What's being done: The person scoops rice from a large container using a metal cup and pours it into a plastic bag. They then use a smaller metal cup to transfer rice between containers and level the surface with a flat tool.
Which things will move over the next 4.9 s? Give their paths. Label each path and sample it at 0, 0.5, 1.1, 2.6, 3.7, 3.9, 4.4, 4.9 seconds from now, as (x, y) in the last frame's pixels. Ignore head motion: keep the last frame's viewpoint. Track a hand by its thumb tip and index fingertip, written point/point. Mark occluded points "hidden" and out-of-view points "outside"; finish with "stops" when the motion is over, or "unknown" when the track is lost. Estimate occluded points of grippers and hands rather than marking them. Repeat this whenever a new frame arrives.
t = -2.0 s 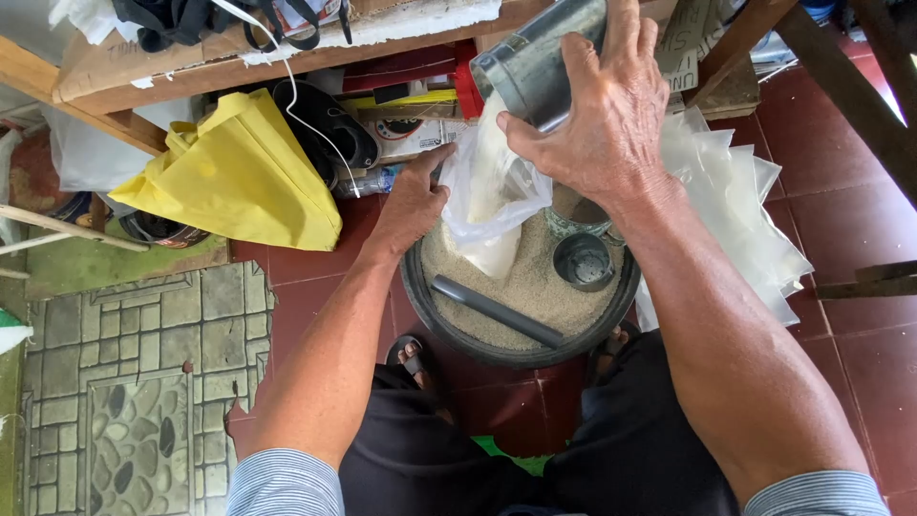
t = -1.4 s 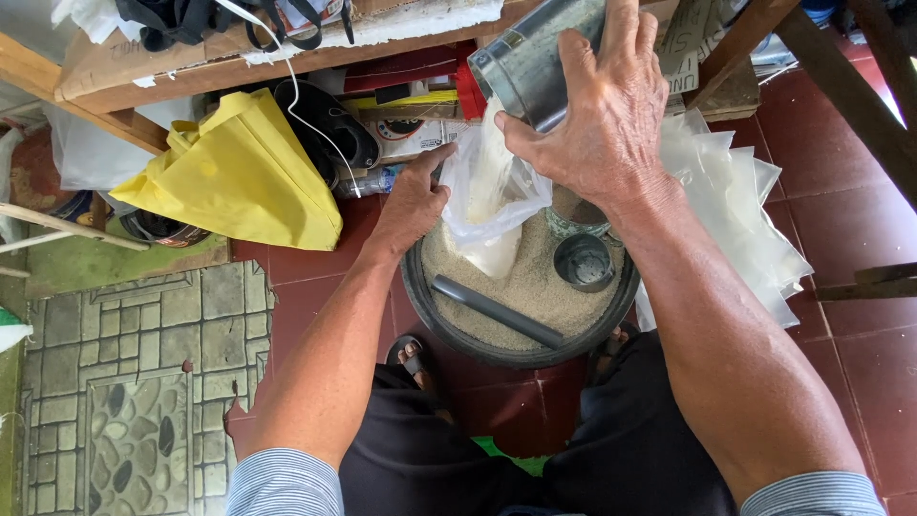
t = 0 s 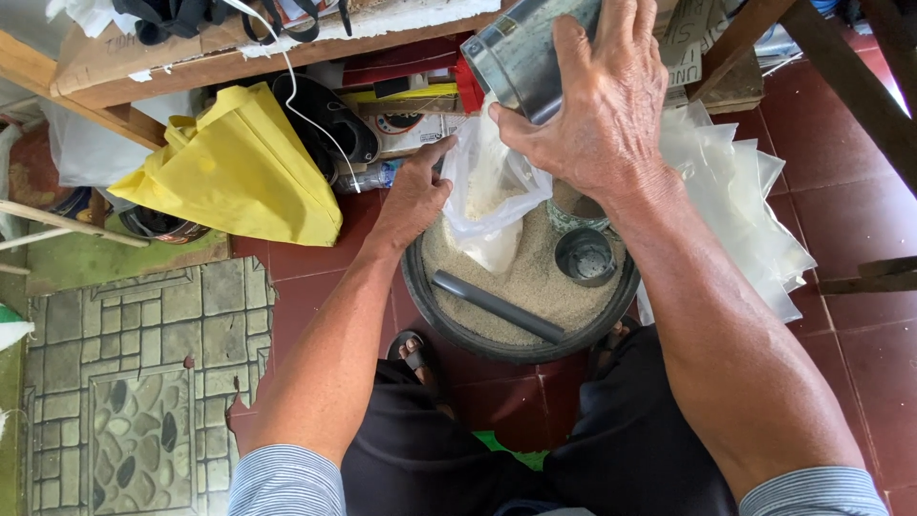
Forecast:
large metal measuring cup: (532, 56) (539, 51) (525, 54) (527, 47) (517, 51) (512, 52) (503, 51) (504, 51)
right hand: (494, 105)/(565, 41) (493, 94)/(561, 24) (485, 101)/(551, 34) (484, 87)/(550, 17) (487, 92)/(547, 15) (485, 97)/(544, 21) (469, 98)/(529, 17) (476, 98)/(533, 16)

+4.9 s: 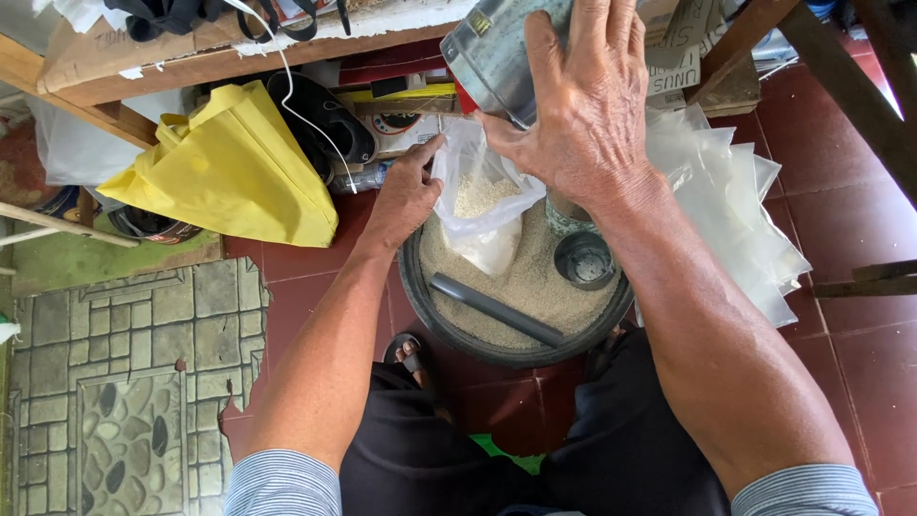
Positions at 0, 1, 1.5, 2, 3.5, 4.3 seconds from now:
large metal measuring cup: (510, 54) (524, 295) (512, 286) stops
clear plastic bag of rice: (483, 204) (486, 193) (490, 191) (487, 190) (475, 186) (461, 161)
left hand: (437, 183)/(444, 134) (439, 183)/(447, 137) (442, 176)/(451, 131) (465, 137)/(462, 115) (426, 122)/(441, 126) (378, 76)/(371, 60)
right hand: (478, 100)/(537, 18) (494, 312)/(540, 281) (499, 300)/(537, 277) (497, 211)/(514, 256) (515, 212)/(531, 228) (499, 136)/(502, 150)

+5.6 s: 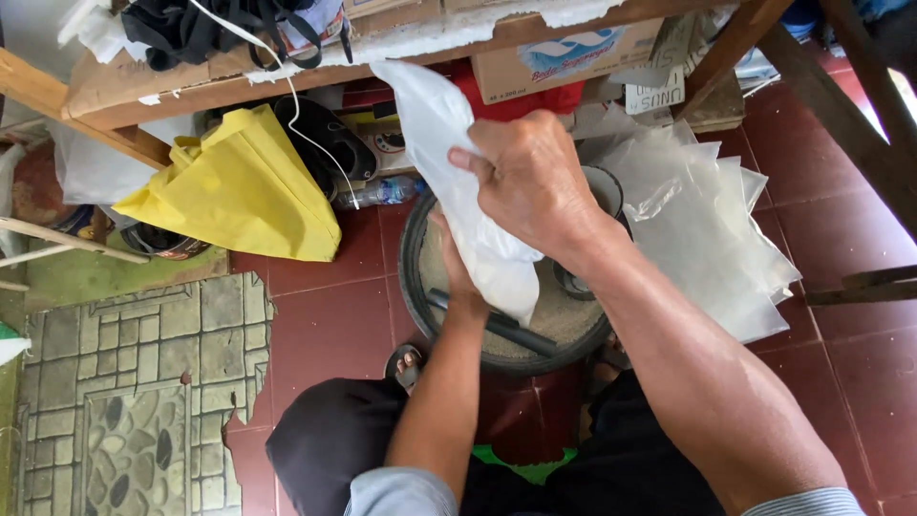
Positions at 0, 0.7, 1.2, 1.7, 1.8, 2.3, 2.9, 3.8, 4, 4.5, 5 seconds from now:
clear plastic bag of rice: (466, 201) (500, 209) (493, 203) (496, 203) (499, 201) (471, 210) (474, 207) (446, 224) (444, 228) (426, 234) (353, 242)
left hand: (428, 202)/(492, 178) (434, 205)/(483, 189) (425, 219)/(467, 189) (425, 213)/(468, 191) (421, 219)/(464, 195) (426, 212)/(469, 190) (439, 242)/(466, 226) (426, 264)/(448, 249) (431, 267)/(450, 253) (423, 282)/(439, 267) (381, 298)/(395, 283)
right hand: (452, 159)/(501, 178) (535, 127)/(536, 151) (472, 203)/(547, 115) (513, 162)/(523, 196) (525, 144)/(519, 162) (519, 181)/(515, 191) (516, 205)/(546, 185) (492, 227)/(474, 196) (481, 226)/(471, 199) (443, 240)/(439, 207) (335, 313)/(367, 236)

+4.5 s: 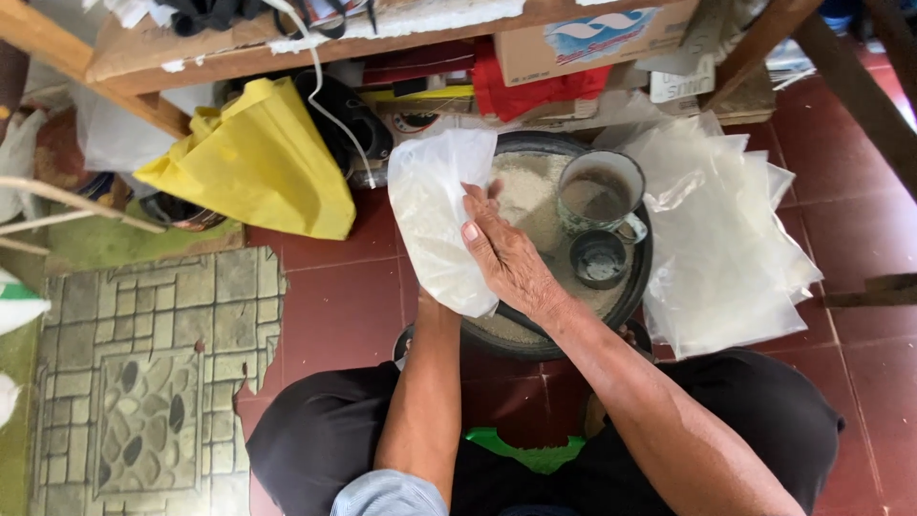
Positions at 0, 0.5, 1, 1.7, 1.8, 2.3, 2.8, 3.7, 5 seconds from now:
large metal measuring cup: (515, 271) (515, 271) (515, 271) (515, 271) (515, 271) (515, 271) (515, 271) (515, 271) (479, 194)
clear plastic bag of rice: (441, 218) (353, 217) (362, 237) (381, 223) (383, 220) (412, 244) (416, 243) (429, 247) (429, 247)
left hand: (435, 267)/(452, 253) (393, 281)/(407, 267) (368, 291)/(380, 280) (402, 229)/(411, 224) (402, 228)/(411, 223) (411, 232)/(418, 235) (432, 238)/(415, 236) (355, 236)/(362, 247) (487, 223)/(483, 227)
right hand: (461, 223)/(457, 190) (348, 292)/(383, 217) (375, 306)/(386, 260) (378, 285)/(393, 252) (377, 287)/(391, 256) (432, 313)/(429, 280) (461, 313)/(462, 287) (655, 272)/(657, 277) (633, 307)/(644, 291)

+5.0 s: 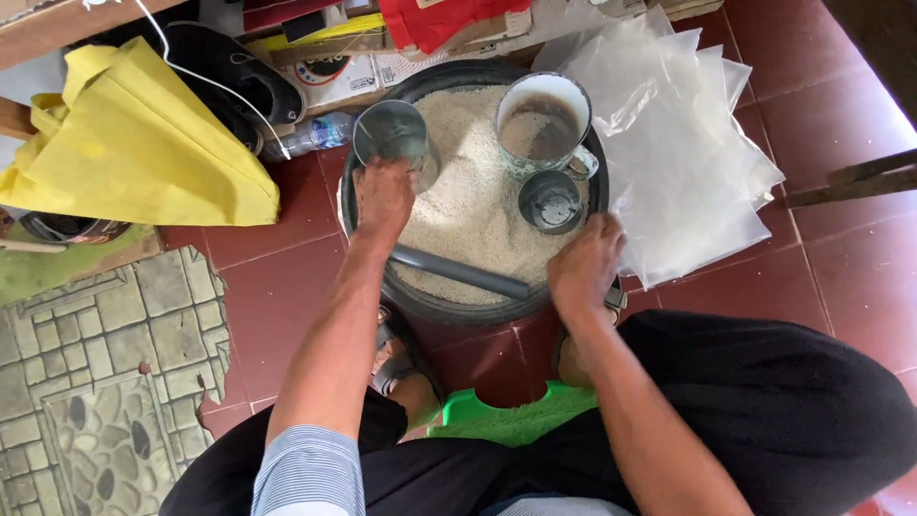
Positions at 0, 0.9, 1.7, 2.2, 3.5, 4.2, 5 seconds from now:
green and white enamel mug: (543, 125) (528, 109) (490, 143) (500, 150) (535, 123) (556, 135) (567, 117)
small metal cup: (550, 204) (550, 204) (550, 204) (550, 204) (458, 218) (474, 200) (473, 201)
left hand: (412, 177)/(408, 181) (465, 227)/(464, 216) (460, 202)/(433, 199) (501, 166)/(480, 160) (442, 232)/(438, 221) (454, 200)/(455, 204) (447, 205)/(449, 202)
right hand: (575, 244)/(586, 225) (548, 143)/(562, 156) (501, 191)/(510, 197) (523, 178)/(517, 180) (575, 145)/(590, 167) (592, 160)/(632, 177) (598, 137)/(624, 158)

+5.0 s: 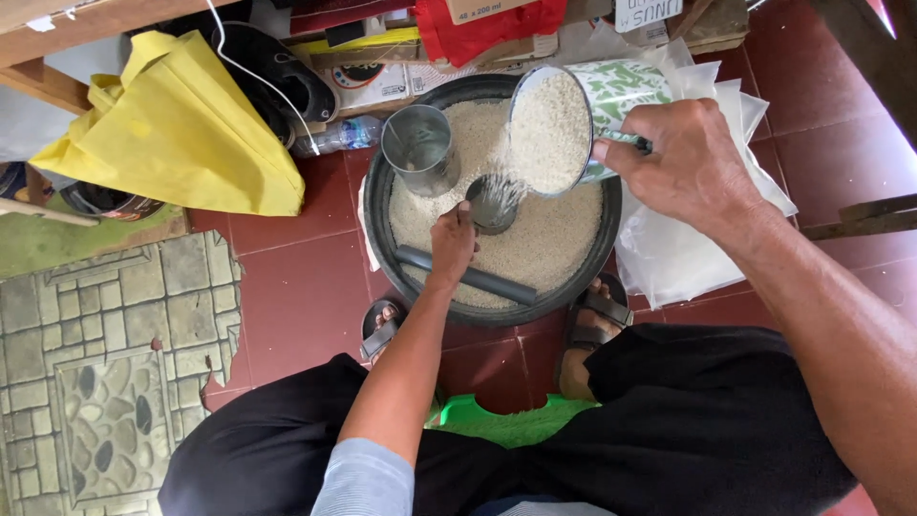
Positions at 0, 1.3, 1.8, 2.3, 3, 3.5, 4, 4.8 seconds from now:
green and white enamel mug: (587, 122) (594, 102) (601, 96) (603, 92) (610, 89) (608, 88) (598, 89) (599, 85)
left hand: (464, 208)/(466, 207) (414, 272)/(420, 262) (413, 269)/(419, 262) (412, 270)/(420, 257) (417, 279)/(424, 258) stops
right hand: (616, 144)/(639, 165) (601, 129)/(653, 149) (608, 126)/(668, 150) (608, 124)/(655, 141) (612, 120)/(672, 144) (609, 120)/(660, 137) (600, 125)/(646, 133) (600, 123)/(642, 124)

